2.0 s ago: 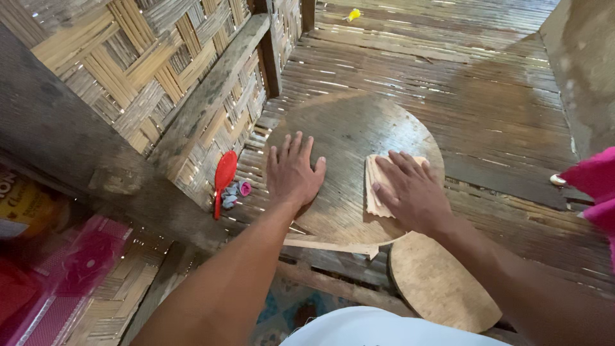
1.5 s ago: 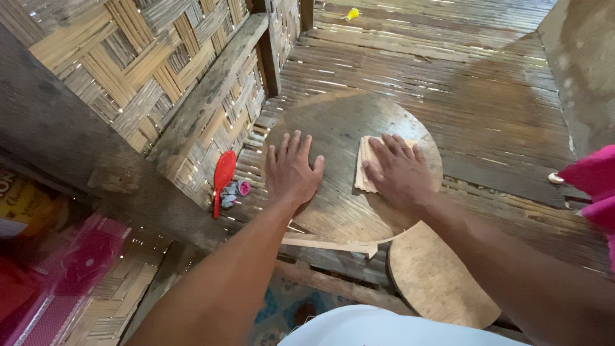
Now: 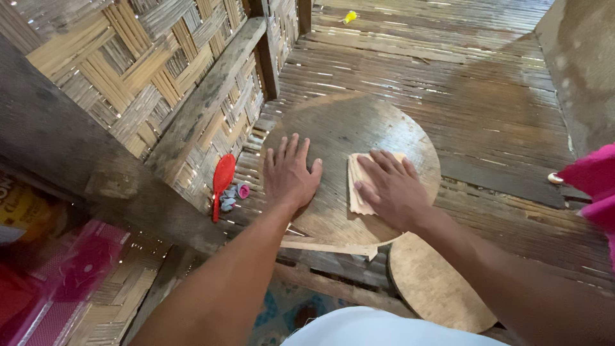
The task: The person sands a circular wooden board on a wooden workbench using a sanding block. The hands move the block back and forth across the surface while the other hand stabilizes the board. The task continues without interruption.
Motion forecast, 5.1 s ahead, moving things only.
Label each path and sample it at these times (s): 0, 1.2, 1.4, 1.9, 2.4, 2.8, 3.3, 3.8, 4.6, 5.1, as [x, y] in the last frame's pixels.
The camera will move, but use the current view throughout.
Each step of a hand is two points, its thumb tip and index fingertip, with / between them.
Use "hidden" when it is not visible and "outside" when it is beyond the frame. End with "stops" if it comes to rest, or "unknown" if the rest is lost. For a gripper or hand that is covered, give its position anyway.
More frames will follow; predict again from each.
folded peach cloth: [376, 184] [390, 177] [392, 170] [382, 168] [392, 176] [384, 162] [389, 182] [390, 167] [397, 169] [381, 168]
right hand: [359, 186]/[361, 159] [373, 179]/[377, 153] [375, 170]/[380, 144] [364, 168]/[369, 144] [376, 177]/[379, 151] [366, 162]/[373, 138] [371, 183]/[375, 157] [373, 168]/[379, 143] [380, 169]/[387, 144] [363, 169]/[368, 145]

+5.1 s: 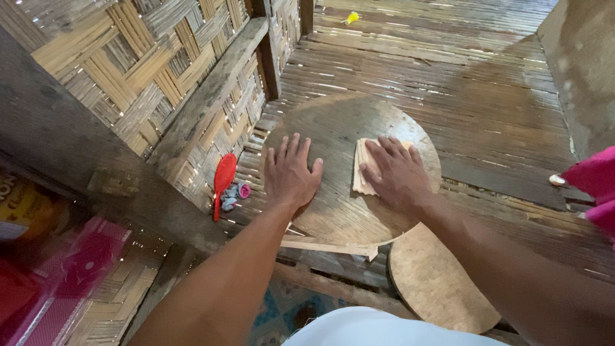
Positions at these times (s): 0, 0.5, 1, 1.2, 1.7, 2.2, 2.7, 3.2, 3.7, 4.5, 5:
folded peach cloth: [382, 167] [395, 173] [389, 166] [389, 173] [399, 167] [389, 166] [399, 169] [392, 159] [398, 160] [399, 165] [392, 152]
right hand: [364, 168]/[369, 144] [377, 172]/[383, 146] [370, 166]/[377, 141] [371, 173]/[375, 147] [383, 167]/[389, 141] [371, 165]/[377, 141] [383, 170]/[388, 143] [372, 161]/[378, 134] [381, 161]/[386, 135] [383, 165]/[388, 140] [373, 151]/[381, 128]

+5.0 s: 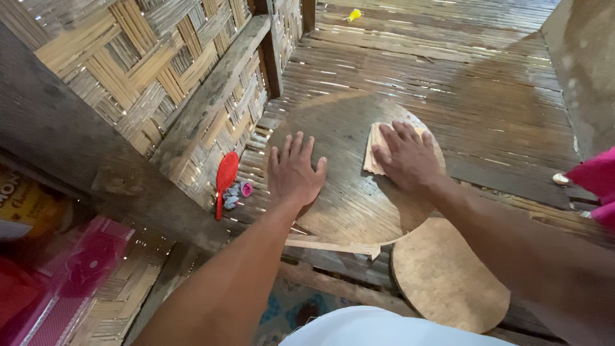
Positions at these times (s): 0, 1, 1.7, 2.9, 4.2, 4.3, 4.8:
folded peach cloth: [395, 151] [394, 145] [408, 153] [402, 150] [396, 162] [401, 163] [402, 147]
right hand: [376, 150]/[384, 126] [375, 145]/[382, 120] [390, 151]/[396, 127] [382, 149]/[390, 125] [378, 162]/[383, 138] [383, 162]/[388, 138] [383, 144]/[390, 122]

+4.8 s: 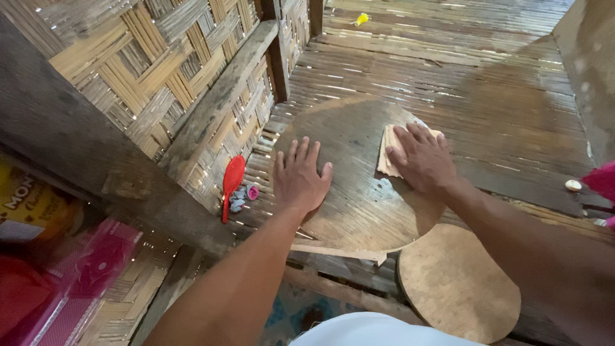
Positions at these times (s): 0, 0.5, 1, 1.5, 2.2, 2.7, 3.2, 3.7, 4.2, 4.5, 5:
folded peach cloth: [408, 153] [412, 158] [401, 145] [407, 143] [394, 148] [391, 131] [387, 140] [395, 128] [383, 131] [390, 133] [376, 121]
right hand: [390, 150]/[397, 128] [394, 155]/[401, 131] [381, 143]/[387, 121] [388, 141]/[395, 120] [377, 147]/[382, 125] [373, 128]/[382, 107] [370, 141]/[377, 116] [377, 125]/[387, 104] [364, 129]/[372, 107] [373, 132]/[379, 110] [358, 119]/[366, 100]

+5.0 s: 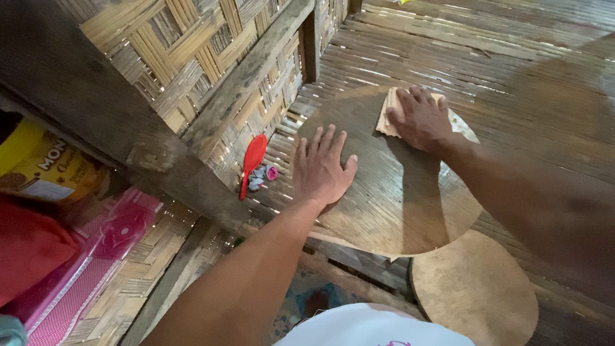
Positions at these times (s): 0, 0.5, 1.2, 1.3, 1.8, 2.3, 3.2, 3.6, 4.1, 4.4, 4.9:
folded peach cloth: [408, 114] [410, 126] [400, 113] [399, 116] [410, 117] [396, 108] [392, 108] [386, 112] [395, 110] [385, 108] [389, 117]
right hand: [389, 111]/[400, 91] [392, 123]/[399, 101] [381, 112]/[391, 89] [381, 116]/[388, 94] [391, 115]/[400, 93] [378, 106]/[386, 84] [373, 107]/[380, 85] [367, 112]/[373, 90] [376, 109]/[383, 86] [364, 109]/[371, 87] [370, 119]/[375, 95]

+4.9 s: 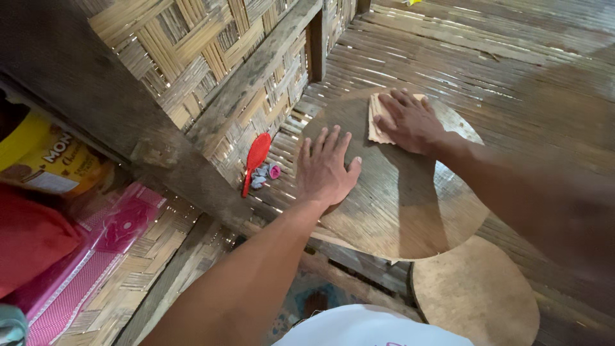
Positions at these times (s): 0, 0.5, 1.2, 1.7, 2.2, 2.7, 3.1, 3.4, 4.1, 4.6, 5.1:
folded peach cloth: [396, 119] [389, 118] [399, 122] [399, 141] [397, 136] [398, 163] [399, 157] [395, 173] [392, 177] [377, 179] [380, 175]
left hand: [357, 161]/[345, 131] [357, 161]/[346, 131] [357, 160]/[346, 130] [358, 161]/[347, 131] [357, 160]/[347, 129] [356, 160]/[346, 130] [356, 160]/[345, 131] [356, 160]/[345, 131] [355, 158]/[345, 130] [354, 150]/[345, 126] [409, 179]/[397, 142]
right hand: [377, 121]/[383, 96] [369, 119]/[376, 95] [380, 123]/[387, 98] [380, 144]/[383, 117] [376, 136]/[383, 111] [380, 165]/[383, 137] [377, 157]/[384, 131] [376, 174]/[379, 145] [371, 178]/[376, 148] [377, 161]/[380, 130] [418, 167]/[421, 144]

